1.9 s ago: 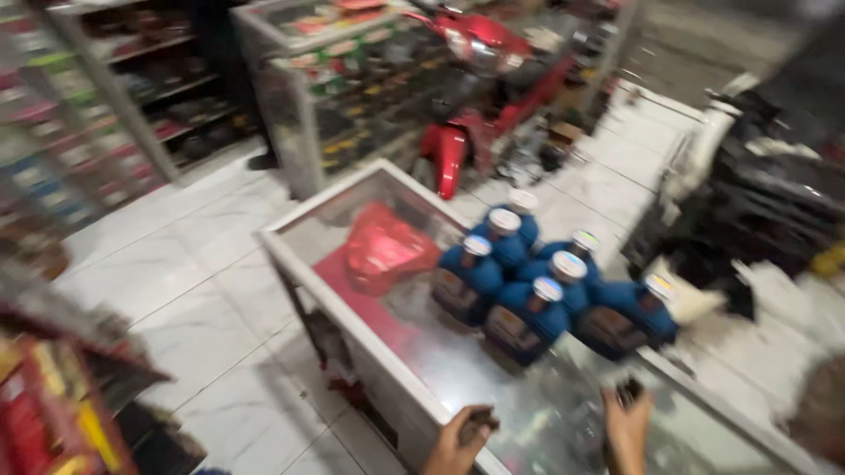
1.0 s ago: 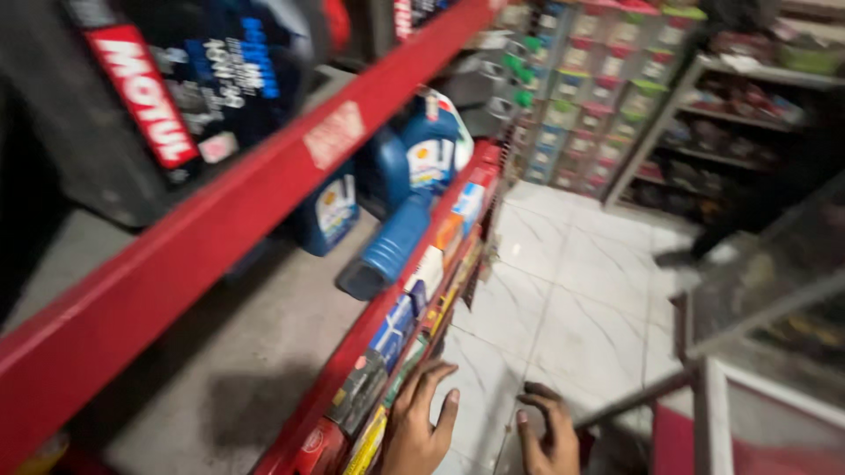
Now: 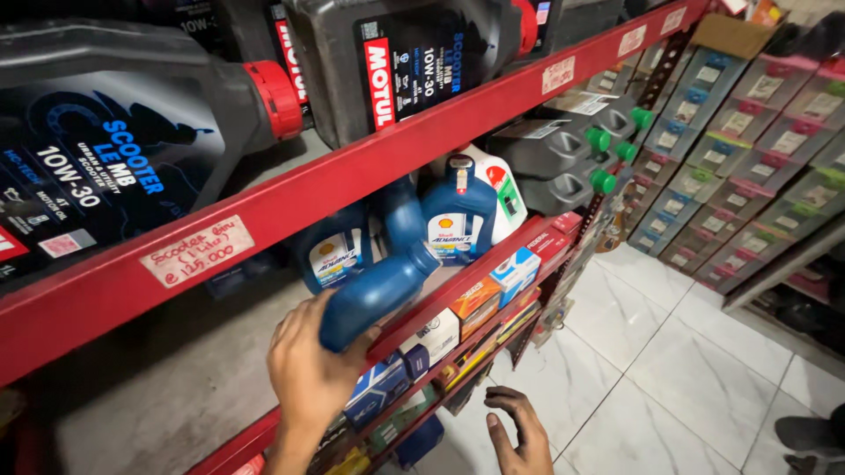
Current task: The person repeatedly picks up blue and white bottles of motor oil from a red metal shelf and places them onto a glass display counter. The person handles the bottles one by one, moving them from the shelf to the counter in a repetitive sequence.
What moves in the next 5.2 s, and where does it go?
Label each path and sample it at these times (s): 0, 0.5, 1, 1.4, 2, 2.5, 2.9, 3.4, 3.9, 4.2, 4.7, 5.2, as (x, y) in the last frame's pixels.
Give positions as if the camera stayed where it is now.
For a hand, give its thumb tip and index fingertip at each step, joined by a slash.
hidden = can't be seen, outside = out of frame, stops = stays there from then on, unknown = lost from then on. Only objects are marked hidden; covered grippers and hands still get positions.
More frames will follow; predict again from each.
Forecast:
blue Shell oil bottle: (374, 296) (437, 432) outside outside outside hidden hidden hidden hidden hidden hidden hidden
left hand: (373, 329)/(337, 289) (402, 429)/(407, 399) outside outside outside unknown
right hand: (492, 417)/(489, 404) (489, 459)/(478, 421) outside outside outside unknown

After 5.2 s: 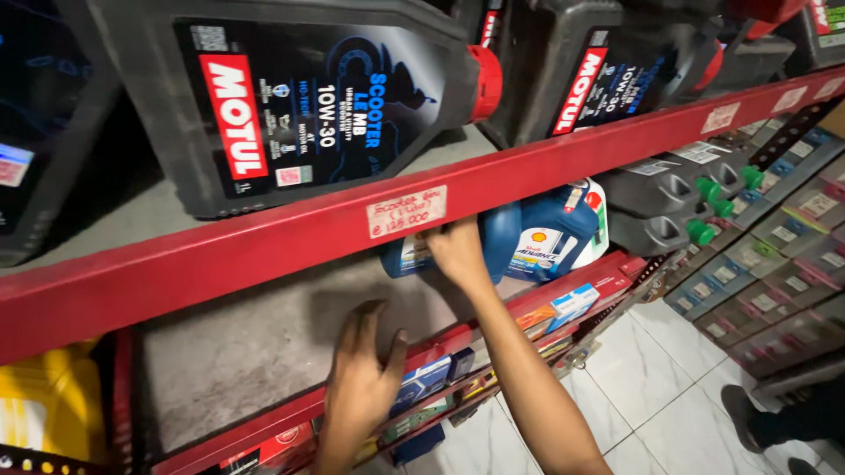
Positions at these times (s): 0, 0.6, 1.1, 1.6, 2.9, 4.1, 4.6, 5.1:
blue Shell oil bottle: (412, 251) (447, 273) outside outside hidden hidden hidden hidden
left hand: (402, 334)/(383, 300) (382, 365)/(363, 319) outside/(437, 449) outside unknown
right hand: (421, 229)/(423, 204) (446, 266)/(510, 236) outside/(527, 461) outside unknown

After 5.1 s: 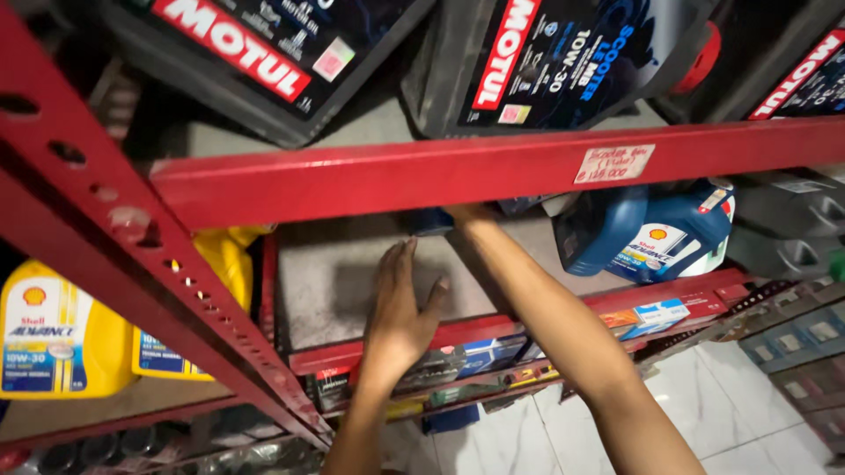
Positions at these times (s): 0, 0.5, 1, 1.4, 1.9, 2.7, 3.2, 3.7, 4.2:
blue Shell oil bottle: (429, 220) (547, 334) outside outside outside outside outside stops
left hand: (446, 282)/(409, 237) (494, 426)/(503, 365) outside outside outside outside outside outside (494, 322)/(494, 276)
right hand: (422, 170)/(428, 151) (588, 370)/(549, 323) outside outside outside outside outside outside (539, 314)/(544, 296)

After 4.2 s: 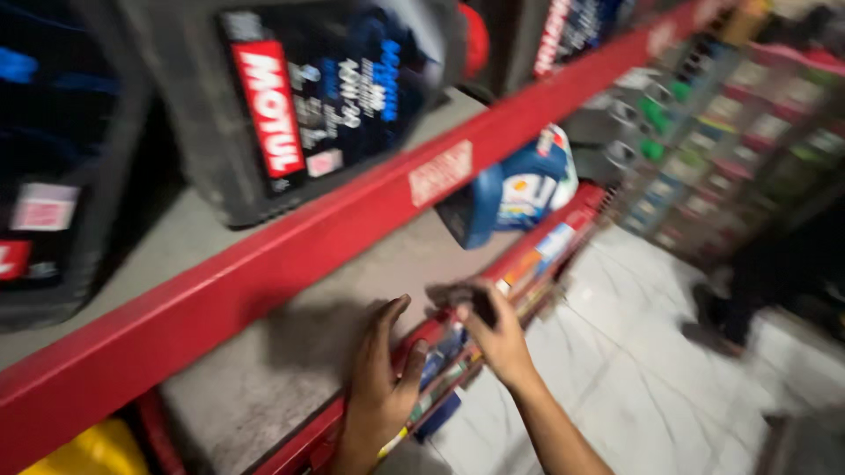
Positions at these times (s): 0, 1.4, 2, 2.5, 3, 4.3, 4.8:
blue Shell oil bottle: hidden (459, 301) outside outside outside hidden hidden
left hand: (423, 344)/(402, 299) (458, 381)/(398, 332) outside outside outside (531, 387)/(534, 366) (400, 338)/(386, 312)
right hand: (460, 309)/(456, 289) (506, 341)/(489, 280) outside outside outside (589, 400)/(592, 380) (409, 179)/(405, 169)

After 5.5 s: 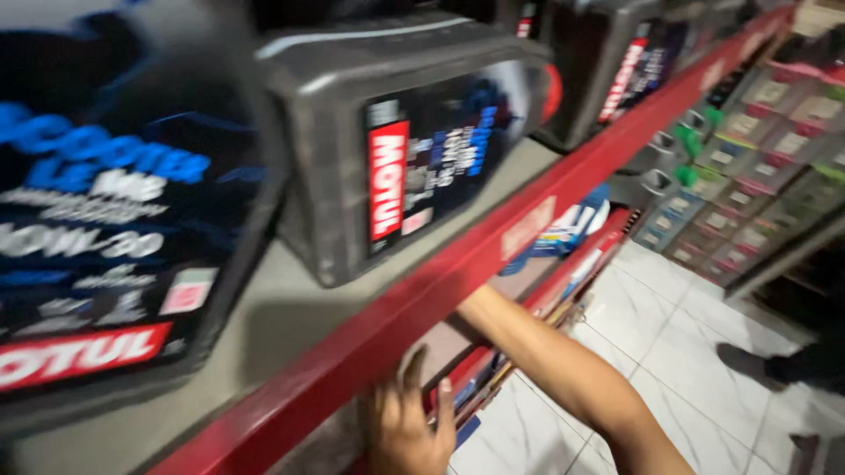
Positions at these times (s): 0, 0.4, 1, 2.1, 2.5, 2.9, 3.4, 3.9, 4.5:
blue Shell oil bottle: hidden (549, 363) outside outside outside outside outside stops
left hand: (445, 381)/(418, 344) (510, 429)/(521, 397) outside outside outside outside outside (552, 444)/(554, 411) (462, 357)/(431, 319)
right hand: (423, 231)/(413, 228) (541, 422)/(572, 327) outside outside outside outside outside outside (474, 298)/(476, 269)

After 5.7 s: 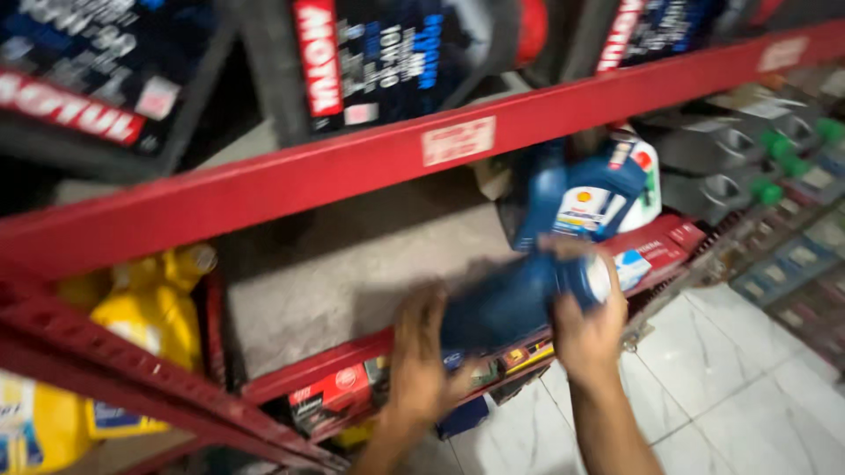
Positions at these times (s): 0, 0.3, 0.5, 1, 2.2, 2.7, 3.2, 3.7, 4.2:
blue Shell oil bottle: (518, 303) (568, 421) outside outside outside outside outside hidden hidden
left hand: (478, 356)/(441, 292) (546, 462)/(534, 395) outside/(558, 473) outside outside outside outside (489, 413)/(486, 347) (396, 304)/(374, 258)
right hand: (559, 290)/(560, 256) (601, 433)/(630, 402) outside outside outside outside outside (537, 445)/(539, 441) (413, 215)/(415, 200)

